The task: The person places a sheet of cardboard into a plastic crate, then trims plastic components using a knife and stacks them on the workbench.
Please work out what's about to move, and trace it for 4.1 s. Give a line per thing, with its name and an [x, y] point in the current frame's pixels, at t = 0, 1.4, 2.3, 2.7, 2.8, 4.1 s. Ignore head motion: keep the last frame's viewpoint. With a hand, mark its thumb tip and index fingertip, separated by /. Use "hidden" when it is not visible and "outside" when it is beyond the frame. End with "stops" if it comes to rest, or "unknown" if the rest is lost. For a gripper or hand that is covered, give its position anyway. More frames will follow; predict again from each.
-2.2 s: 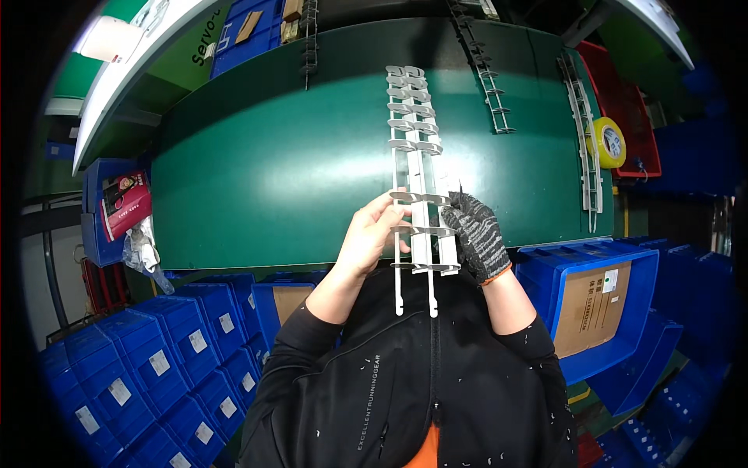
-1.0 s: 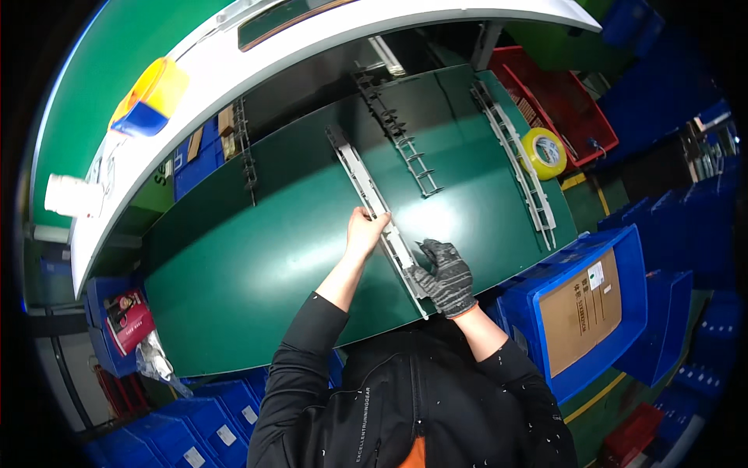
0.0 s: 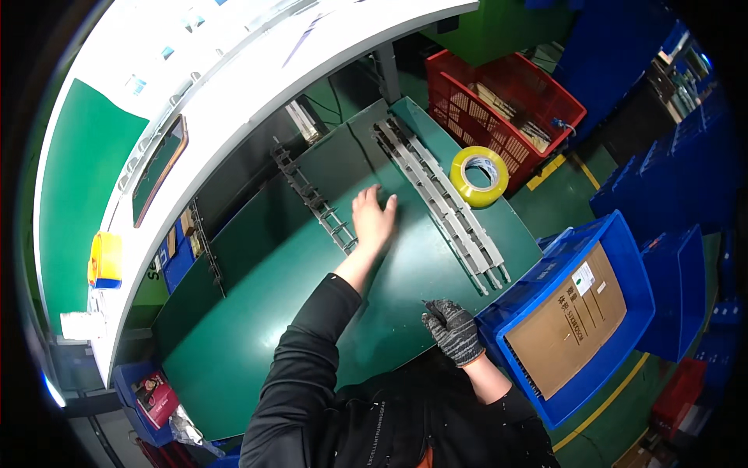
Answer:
grey ribbed plastic rail: [207, 246] hidden [229, 267] [272, 304] [287, 321] [323, 377]
grey ribbed plastic rail: [313, 201] hidden [236, 289] [277, 340] [289, 357] [279, 366]
small trimming knife: [430, 308] hidden hidden hidden [319, 439] [265, 379]
left hand: [394, 202]/[377, 189] [293, 282]/[279, 287] [236, 313]/[231, 309] [288, 373]/[282, 371] [296, 388]/[290, 385] [256, 432]/[263, 414]
right hand: [427, 318]/[428, 307] [329, 404]/[325, 383] [236, 448]/[239, 446] [301, 454]/[307, 453] [316, 437]/[321, 438] [260, 390]/[262, 388]

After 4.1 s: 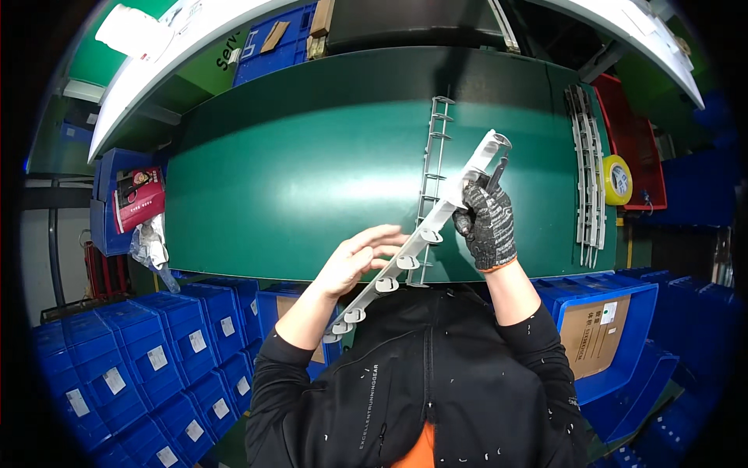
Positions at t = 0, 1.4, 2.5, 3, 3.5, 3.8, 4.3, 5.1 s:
grey ribbed plastic rail: [423, 234] [402, 242] [432, 231] [440, 237] [398, 230] [409, 221] [461, 184] [411, 165]
small trimming knife: [497, 174] [438, 245] [489, 204] [447, 233] [438, 239] [420, 241] [453, 202] [410, 231]
left hand: [382, 254]/[400, 232] [399, 252]/[412, 240] [384, 266]/[401, 248] [389, 273]/[409, 255] [393, 266]/[396, 263] [399, 264]/[395, 257] [393, 253]/[391, 226] [384, 230]/[390, 237]
right hand: [464, 186]/[458, 186] [442, 254]/[447, 249] [499, 203]/[479, 216] [448, 244]/[442, 238] [452, 243]/[447, 248] [432, 241]/[433, 239] [441, 217]/[436, 211] [416, 239]/[414, 243]

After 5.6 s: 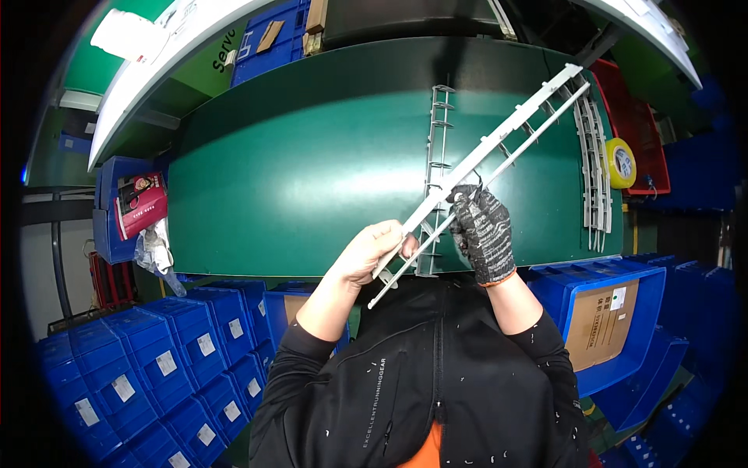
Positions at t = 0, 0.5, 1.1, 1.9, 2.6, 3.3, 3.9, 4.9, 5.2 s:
grey ribbed plastic rail: [470, 173] [416, 152] [371, 148] [409, 150] stops
grey ribbed plastic rail: [436, 170] [436, 170] [417, 168] [381, 177] [366, 244] [374, 256] [367, 273] [333, 201] [418, 199]
small trimming knife: [478, 183] [442, 151] [407, 192] [414, 201] [422, 211] [427, 216] [419, 224] [497, 181] [566, 162]
left hand: [398, 229]/[402, 242] [387, 212]/[395, 199] [338, 189]/[372, 192] [307, 127]/[312, 121] [387, 177]/[392, 186] [409, 200]/[416, 211] [405, 210]/[405, 211] [151, 245]/[184, 274] [235, 230]/[261, 242]
right hand: [459, 197]/[453, 201] [440, 169]/[432, 172] [409, 200]/[412, 201] [438, 242]/[437, 226] [430, 223]/[432, 214] [438, 226]/[444, 219] [425, 229]/[431, 235] [477, 178]/[462, 177] [532, 156]/[530, 156]

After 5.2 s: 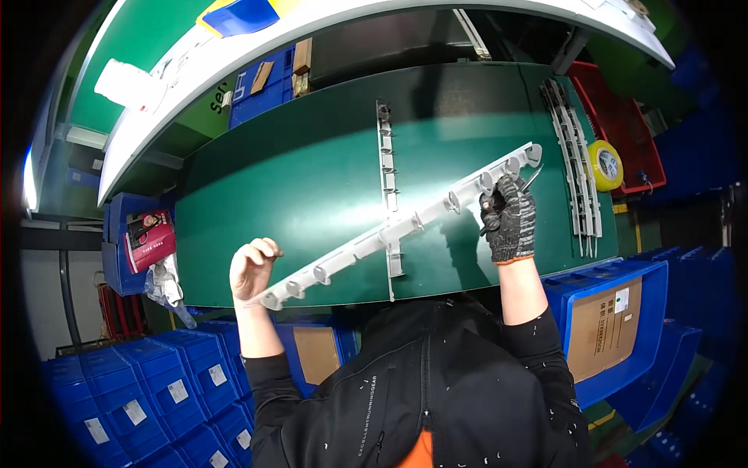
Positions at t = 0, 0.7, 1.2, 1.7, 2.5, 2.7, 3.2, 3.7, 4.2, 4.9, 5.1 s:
grey ribbed plastic rail: [397, 229] [379, 249] [379, 250] [377, 249] [375, 258] [375, 258] [376, 256] [378, 256] [379, 256] [392, 239] [392, 232]
small trimming knife: [529, 181] [425, 230] [411, 244] [398, 251] [406, 251] [398, 257] [399, 255] [399, 255] [408, 250] [420, 217] [421, 235]
left hand: [240, 261]/[262, 270] [389, 219]/[403, 239] [383, 229]/[401, 250] [374, 222]/[394, 228] [372, 231]/[393, 239] [374, 232]/[394, 239] [376, 227]/[395, 234] [376, 226]/[395, 234] [377, 227]/[394, 234] [395, 220]/[394, 238] [397, 221]/[386, 240]
right hand: [496, 180]/[495, 181] [428, 241]/[429, 232] [419, 256]/[419, 248] [407, 263]/[412, 257] [411, 264]/[417, 260] [407, 269]/[412, 264] [407, 266]/[412, 261] [407, 267]/[412, 264] [415, 263]/[420, 260] [434, 225]/[429, 225] [426, 241]/[424, 249]

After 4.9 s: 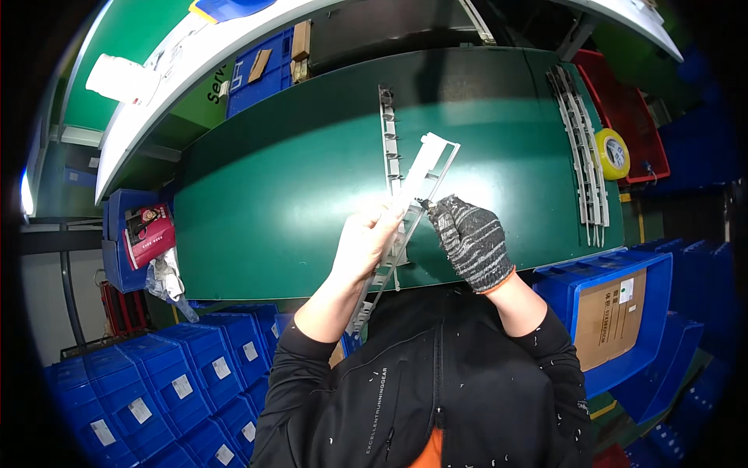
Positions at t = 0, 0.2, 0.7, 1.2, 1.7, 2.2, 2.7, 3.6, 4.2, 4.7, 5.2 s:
grey ribbed plastic rail: [393, 170] [393, 170] [393, 170] [393, 170] [393, 170] [393, 170] [393, 170] [393, 170] [350, 195] [260, 201] [376, 188]
grey ribbed plastic rail: [396, 228] [395, 221] [401, 238] [441, 208] [438, 165] [451, 158] [456, 162] [469, 177] [459, 181] [333, 225] [438, 178]
small trimming knife: [425, 205] [427, 224] [494, 167] [507, 161] [480, 182] [453, 203] [440, 222] [460, 216] [468, 217] [386, 255] [461, 211]
left hand: [399, 208]/[398, 228] [401, 209]/[390, 229] [408, 221]/[411, 233] [408, 209]/[417, 205] [375, 235]/[377, 255] [387, 215]/[389, 241] [413, 223]/[414, 244] [448, 254]/[441, 244] [360, 245]/[358, 242] [309, 273]/[302, 264] [377, 234]/[374, 216]
right hand: [441, 213]/[435, 212] [433, 231]/[430, 239] [471, 189]/[465, 187] [484, 173]/[478, 172] [505, 164]/[498, 157] [459, 215]/[454, 213] [454, 237]/[453, 233] [451, 229]/[467, 204] [469, 227]/[476, 217] [393, 255]/[392, 247] [452, 222]/[460, 215]

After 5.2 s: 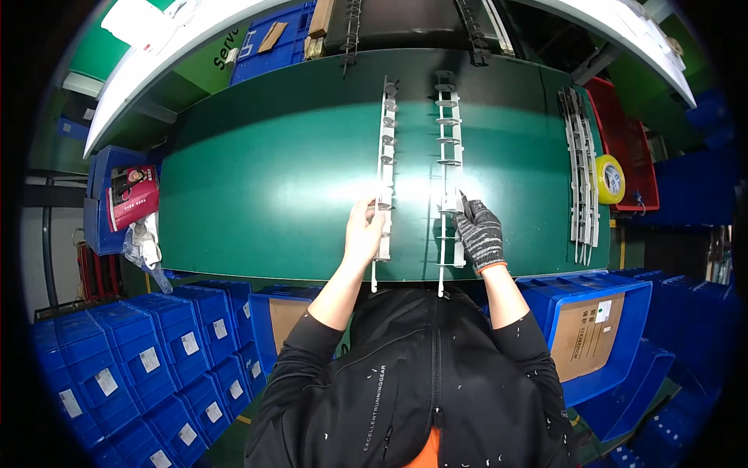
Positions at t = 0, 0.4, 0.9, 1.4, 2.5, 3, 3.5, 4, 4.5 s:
grey ribbed plastic rail: [386, 170] [421, 179] [428, 187] [425, 183] [532, 150] [572, 159] [567, 163] stops
grey ribbed plastic rail: [450, 170] [443, 186] [449, 192] [451, 186] [532, 152] [574, 160] stops
grey ribbed plastic rail: [352, 30] [352, 30] [352, 30] [352, 30] [352, 30] [352, 30] [352, 30] [387, 22] [399, 121]
grey ribbed plastic rail: [471, 30] [471, 30] [471, 30] [471, 30] [471, 30] [471, 30] [549, 46] [393, 53] [419, 137]
small trimming knife: [466, 206] [466, 214] [469, 221] [478, 209] [583, 218] [599, 213] [568, 193] [510, 199] [440, 219]
left hand: [378, 218]/[377, 199] [412, 218]/[416, 201] [420, 223]/[423, 209] [418, 223]/[421, 207] [551, 156]/[537, 151] [602, 156]/[587, 145] [555, 106]/[551, 90] [392, 70]/[381, 46] [394, 185]/[384, 163]
right hand: [457, 215]/[464, 209] [452, 230]/[450, 219] [460, 233]/[454, 224] [467, 221]/[462, 211] [574, 217]/[581, 209] [598, 218]/[597, 213] [567, 199]/[564, 190] [508, 205]/[508, 196] [437, 226]/[439, 217]

